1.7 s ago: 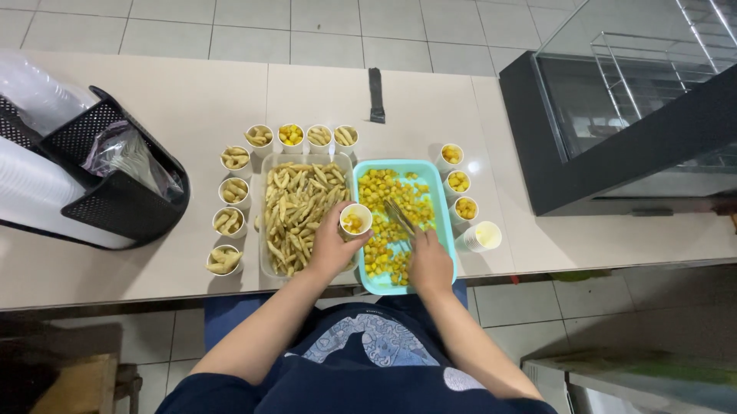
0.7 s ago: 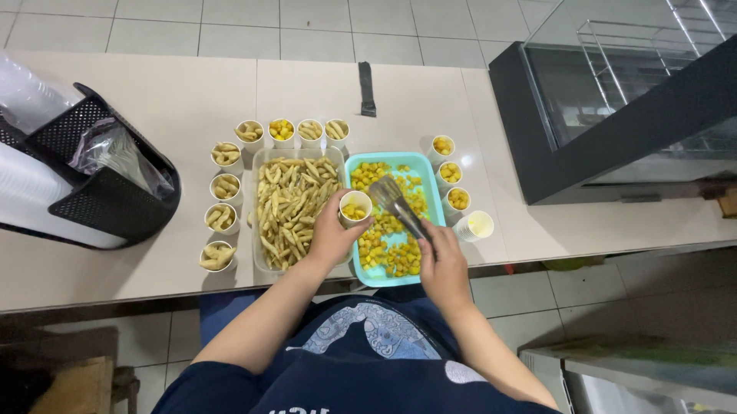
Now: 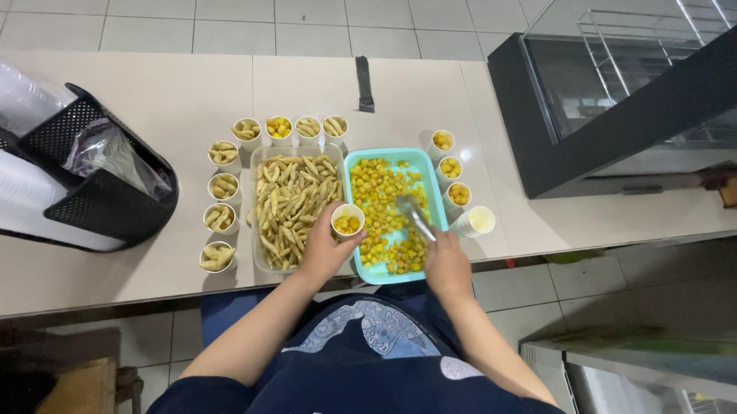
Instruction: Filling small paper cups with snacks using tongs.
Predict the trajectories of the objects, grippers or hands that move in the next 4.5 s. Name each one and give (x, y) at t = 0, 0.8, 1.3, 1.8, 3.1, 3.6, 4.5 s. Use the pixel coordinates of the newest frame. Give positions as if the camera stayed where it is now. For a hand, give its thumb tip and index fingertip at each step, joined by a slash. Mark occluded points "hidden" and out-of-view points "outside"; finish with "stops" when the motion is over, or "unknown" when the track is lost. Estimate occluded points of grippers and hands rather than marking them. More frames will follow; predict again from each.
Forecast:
metal tongs: (417, 220) (417, 218) (426, 224) (428, 237) (409, 199) (377, 202) (391, 203)
right hand: (431, 241)/(432, 228) (425, 246)/(427, 230) (440, 256)/(439, 239) (453, 247)/(452, 249) (419, 220)/(422, 208) (390, 225)/(391, 211) (403, 225)/(406, 210)

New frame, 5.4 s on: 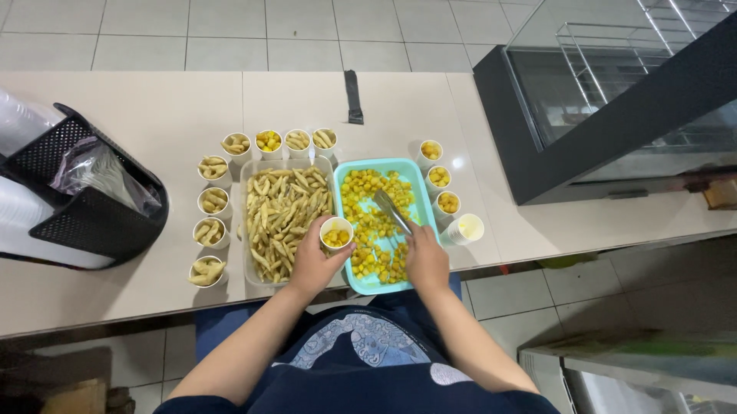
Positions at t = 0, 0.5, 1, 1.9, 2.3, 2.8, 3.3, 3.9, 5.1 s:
white paper cup with yellow snacks: (336, 233) (353, 215) (347, 232) stops
metal tongs: (394, 214) (387, 223) (431, 216) (410, 212) (379, 202) (408, 228) (383, 244) (393, 226) (389, 198)
left hand: (353, 245)/(335, 218) (369, 229)/(349, 199) (364, 245)/(348, 219) (359, 246)/(343, 220) stops
right hand: (409, 237)/(409, 223) (413, 253)/(411, 232) (440, 240)/(444, 228) (425, 230)/(423, 232) (396, 220)/(399, 209) (430, 246)/(431, 238) (407, 260)/(406, 261) (414, 236)/(395, 239) (404, 219)/(404, 204)

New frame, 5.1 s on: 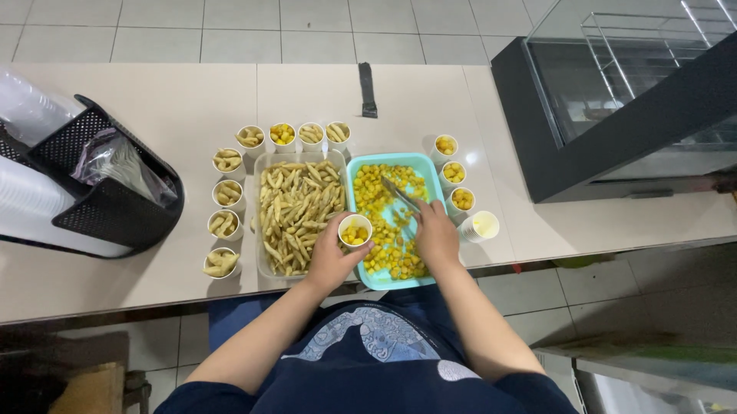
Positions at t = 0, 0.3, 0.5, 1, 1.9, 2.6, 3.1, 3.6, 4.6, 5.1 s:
metal tongs: (402, 195) (392, 203) (394, 220) (399, 269) (387, 255) (430, 220) (410, 215) (384, 232) (390, 211) (401, 216)
right hand: (417, 216)/(417, 202) (405, 223)/(399, 207) (417, 238)/(412, 223) (425, 279)/(417, 266) (411, 285)/(401, 267) (434, 240)/(441, 230) (418, 240)/(424, 222) (398, 254)/(399, 238) (398, 234)/(409, 217) (410, 239)/(413, 224)

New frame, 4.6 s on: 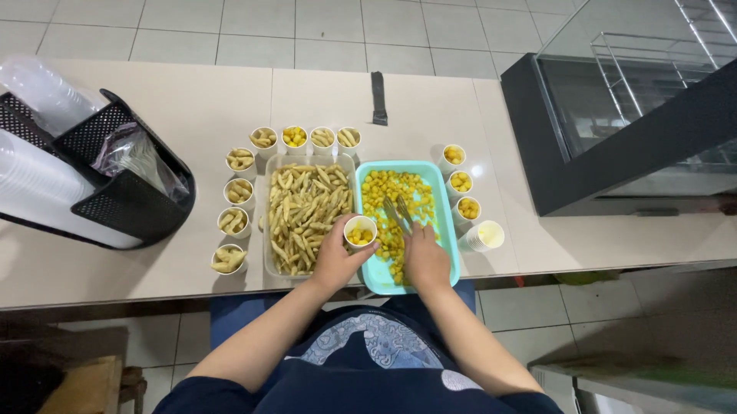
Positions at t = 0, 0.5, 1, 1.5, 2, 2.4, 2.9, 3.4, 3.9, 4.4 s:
metal tongs: (398, 216) (409, 221) (413, 219) (403, 229) (419, 240) (436, 229) (400, 205) (428, 235) (401, 241) (425, 218)
right hand: (406, 238)/(417, 223) (417, 244)/(421, 230) (431, 249)/(433, 232) (424, 257)/(424, 236) (432, 259)/(437, 249) (453, 248)/(453, 247) (415, 222)/(418, 215) (445, 256)/(450, 242) (424, 254)/(421, 262) (448, 232)/(429, 236)

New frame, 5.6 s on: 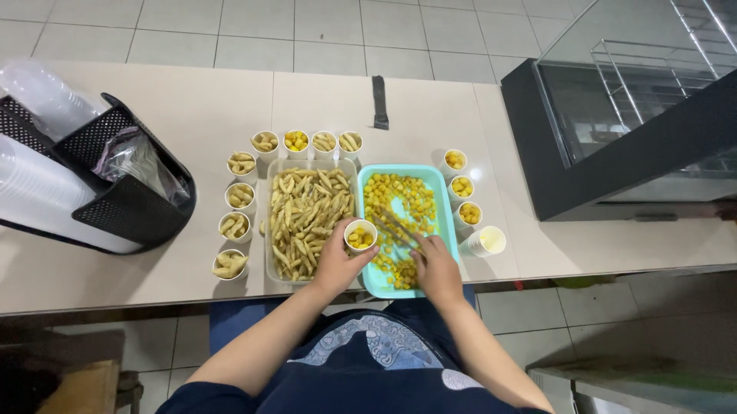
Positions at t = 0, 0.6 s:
metal tongs: (396, 228) (399, 213)
right hand: (412, 253)/(414, 234) (412, 235)/(419, 217)

